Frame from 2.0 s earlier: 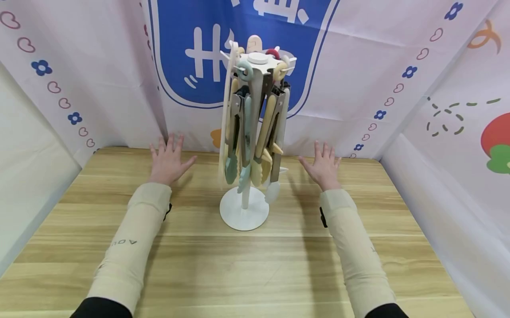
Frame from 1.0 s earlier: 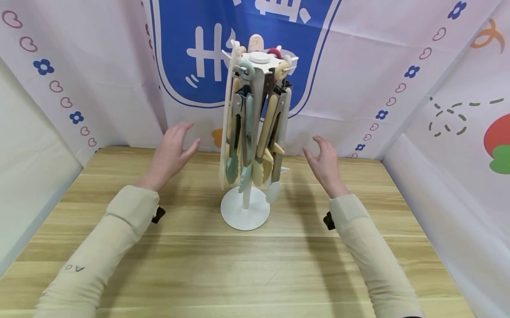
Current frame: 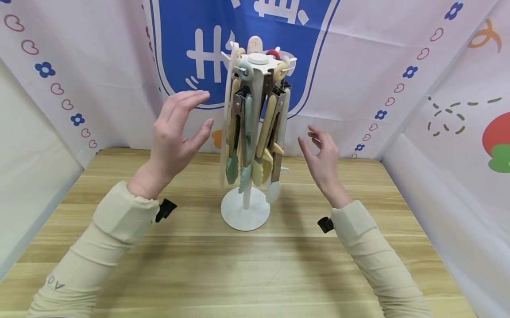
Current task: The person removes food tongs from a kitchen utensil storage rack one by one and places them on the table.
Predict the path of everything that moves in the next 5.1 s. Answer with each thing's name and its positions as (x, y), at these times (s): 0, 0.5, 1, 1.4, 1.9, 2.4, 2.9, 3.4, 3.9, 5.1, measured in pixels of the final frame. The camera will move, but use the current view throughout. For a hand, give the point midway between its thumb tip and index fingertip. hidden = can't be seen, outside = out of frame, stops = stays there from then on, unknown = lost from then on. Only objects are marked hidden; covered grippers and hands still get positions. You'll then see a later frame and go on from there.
left hand: (202, 107) (217, 97) (224, 86) (230, 87) (232, 94) (231, 98) (230, 109) (227, 121) (228, 134) (235, 141)
right hand: (296, 133) (293, 127) (292, 121) (295, 106) (293, 85) (283, 77) (267, 74) (261, 76) (259, 74) (257, 76)

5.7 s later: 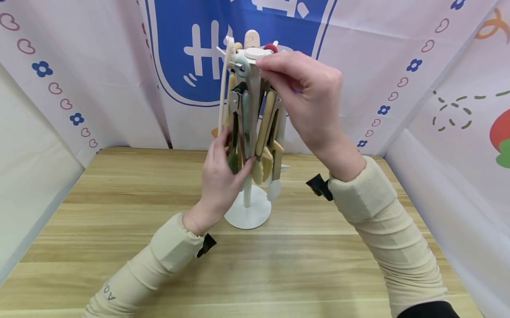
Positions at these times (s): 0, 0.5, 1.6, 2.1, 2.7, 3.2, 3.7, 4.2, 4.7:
mint green and steel tongs: (240, 129) (240, 129) (231, 129) (213, 137) (188, 145) (178, 150) (178, 157) (181, 167) (184, 177)
left hand: (234, 143) (234, 145) (227, 149) (215, 158) (188, 164) (177, 162) (174, 165) (176, 170) (179, 177)

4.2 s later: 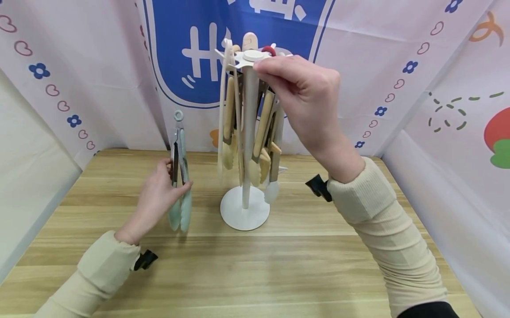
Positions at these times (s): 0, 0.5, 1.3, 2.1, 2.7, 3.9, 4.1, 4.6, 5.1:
mint green and steel tongs: (180, 169) (183, 178) (186, 187) (189, 191) (191, 195) (184, 203) stops
left hand: (175, 172) (177, 179) (179, 190) (183, 198) (184, 200) (186, 192) (189, 178) (203, 173) (210, 166)

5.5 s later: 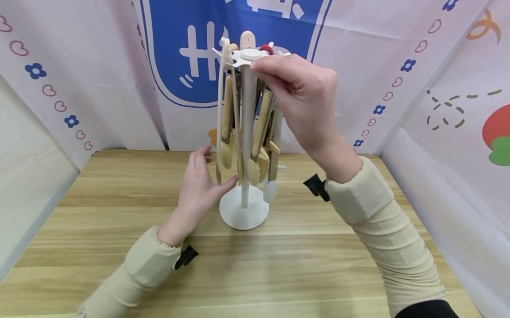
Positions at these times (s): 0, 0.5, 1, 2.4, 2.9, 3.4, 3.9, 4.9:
long cream plastic tongs: (228, 110) (228, 110) (228, 110) (223, 110) (219, 108) (215, 105) (210, 105) (192, 101)
left hand: (218, 163) (224, 164) (224, 164) (211, 170) (206, 164) (203, 163) (195, 162) (180, 159)

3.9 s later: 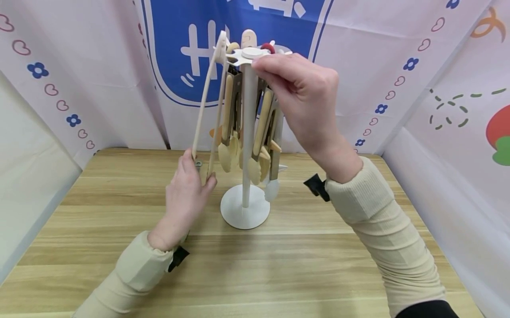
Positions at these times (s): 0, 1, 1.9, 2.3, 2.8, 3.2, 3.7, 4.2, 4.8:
long cream plastic tongs: (211, 104) (193, 100) (170, 104) (164, 112) (161, 128) (160, 141) (158, 159) (159, 175) (160, 186)
left hand: (196, 162) (181, 158) (169, 164) (162, 167) (157, 176) (152, 184) (150, 197) (148, 206) (149, 215)

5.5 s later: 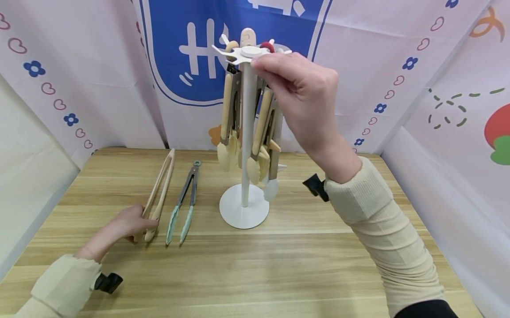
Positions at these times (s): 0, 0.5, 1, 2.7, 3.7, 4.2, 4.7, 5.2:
left hand: (146, 224) (147, 226) (145, 226) (184, 169) (213, 151) (219, 149) (226, 152) (227, 153)

